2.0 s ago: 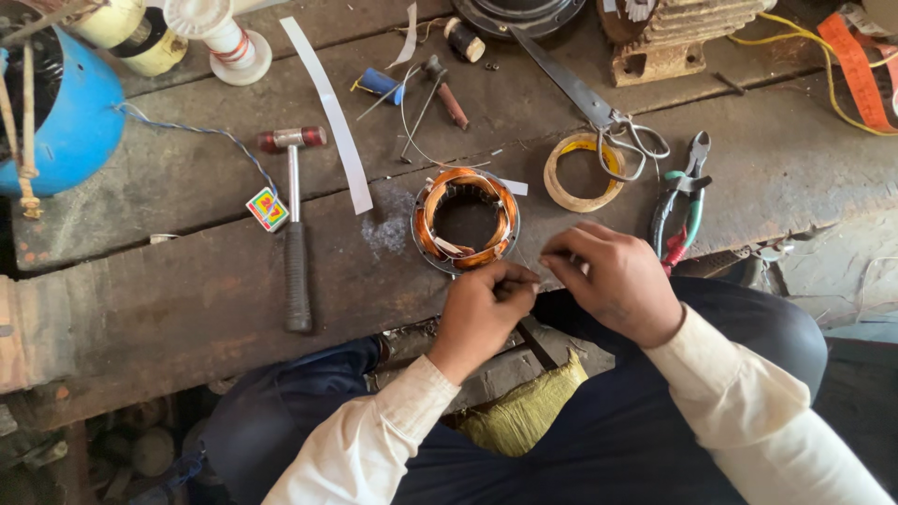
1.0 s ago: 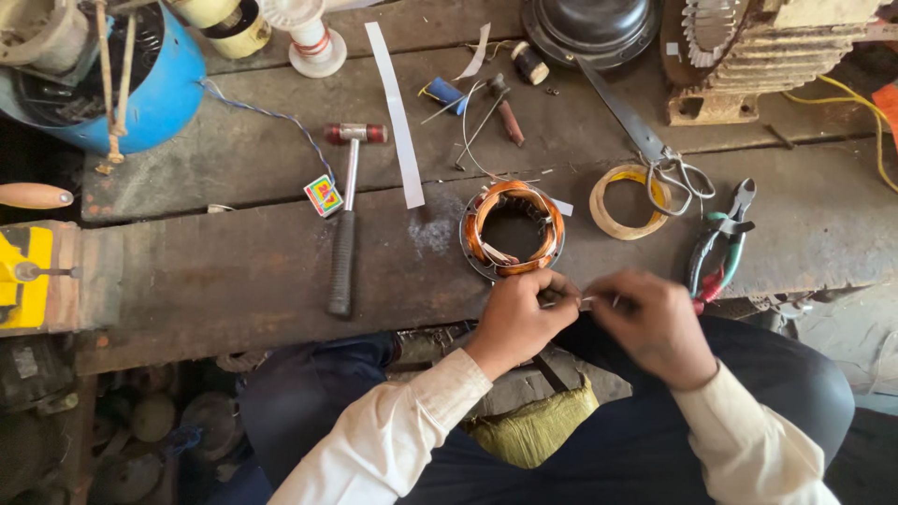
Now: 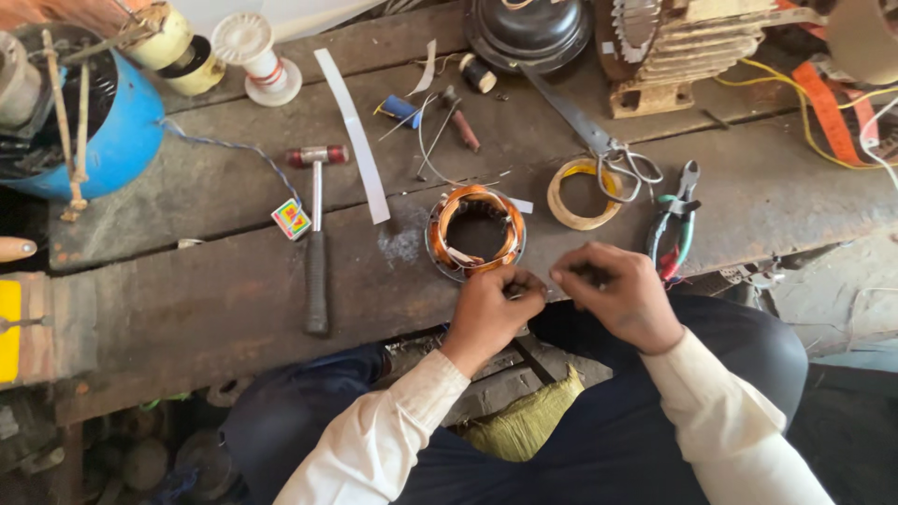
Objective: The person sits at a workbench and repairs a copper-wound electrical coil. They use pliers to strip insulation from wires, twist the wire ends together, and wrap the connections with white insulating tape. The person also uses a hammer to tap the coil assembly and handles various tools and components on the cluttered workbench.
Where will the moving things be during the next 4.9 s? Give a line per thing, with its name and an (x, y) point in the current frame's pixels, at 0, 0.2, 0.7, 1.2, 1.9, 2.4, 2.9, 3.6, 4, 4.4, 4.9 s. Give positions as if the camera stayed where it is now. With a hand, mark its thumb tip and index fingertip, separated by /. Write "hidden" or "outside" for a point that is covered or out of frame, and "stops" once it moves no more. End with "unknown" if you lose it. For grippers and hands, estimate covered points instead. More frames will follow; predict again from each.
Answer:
right hand: (563, 283)/(561, 272) (553, 317)/(553, 304) (563, 284)/(564, 273) (554, 310)/(557, 297) (563, 294)/(562, 283) (560, 307)/(563, 295) (568, 293)/(567, 285) (558, 290)/(567, 287) (581, 285)/(582, 271) (571, 274)/(557, 300) (571, 286)/(562, 293)

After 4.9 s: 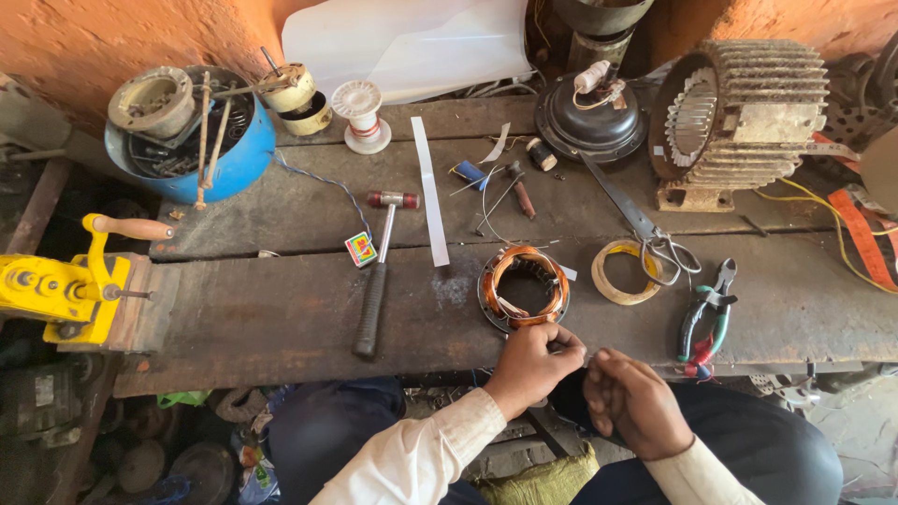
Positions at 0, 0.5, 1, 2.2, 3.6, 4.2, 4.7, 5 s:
green and red handled cutting pliers: (710, 314) (710, 314) (710, 314) (710, 314) (590, 377) (587, 377) (586, 384) (594, 375)
thin white coil lead wire: (586, 359) (584, 351) (583, 350) (581, 346) (570, 324) (567, 327) (567, 329) (575, 328)
left hand: (579, 353)/(577, 352) (577, 350)/(575, 347) (576, 350)/(575, 351) (574, 349)/(574, 352) (563, 323)/(564, 330) (562, 328)/(561, 332) (560, 331)/(563, 333) (566, 333)/(569, 335)
right hand: (605, 354)/(595, 360) (600, 349)/(587, 361) (592, 352)/(587, 359) (588, 335)/(588, 346) (573, 405)/(569, 385) (567, 397)/(574, 388) (569, 407)/(568, 411) (577, 396)/(567, 394)

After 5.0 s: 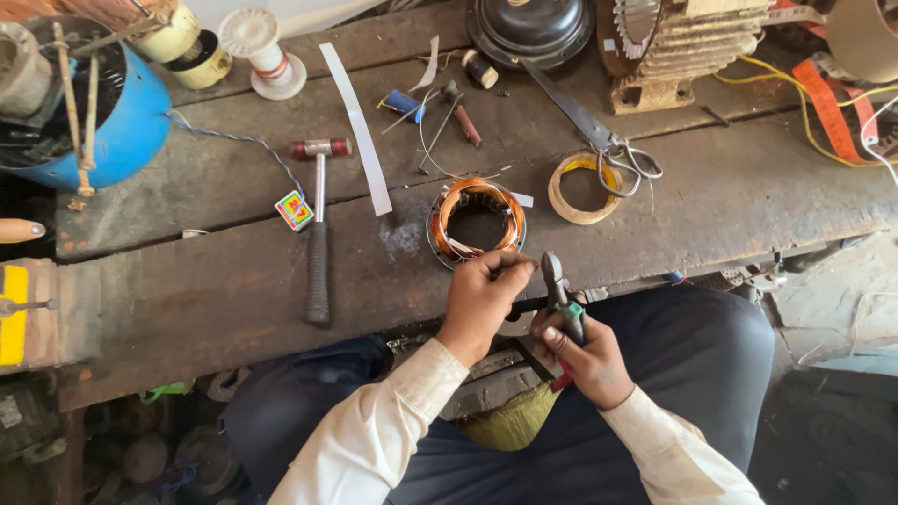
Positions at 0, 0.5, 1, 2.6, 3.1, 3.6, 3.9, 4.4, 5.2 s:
green and red handled cutting pliers: (564, 306) (723, 134) (692, 140) hidden hidden hidden (701, 201) stops
thin white coil lead wire: (537, 262) (529, 303) (505, 303) stops
single long dark insulating sleeve: hidden hidden hidden hidden hidden hidden hidden outside (432, 196)
left hand: (529, 269)/(533, 271) (545, 317)/(526, 266) (513, 327)/(477, 287) outside outside outside outside outside outside
right hand: (549, 330)/(540, 329) (675, 172)/(692, 158) (655, 168)/(688, 146) unknown

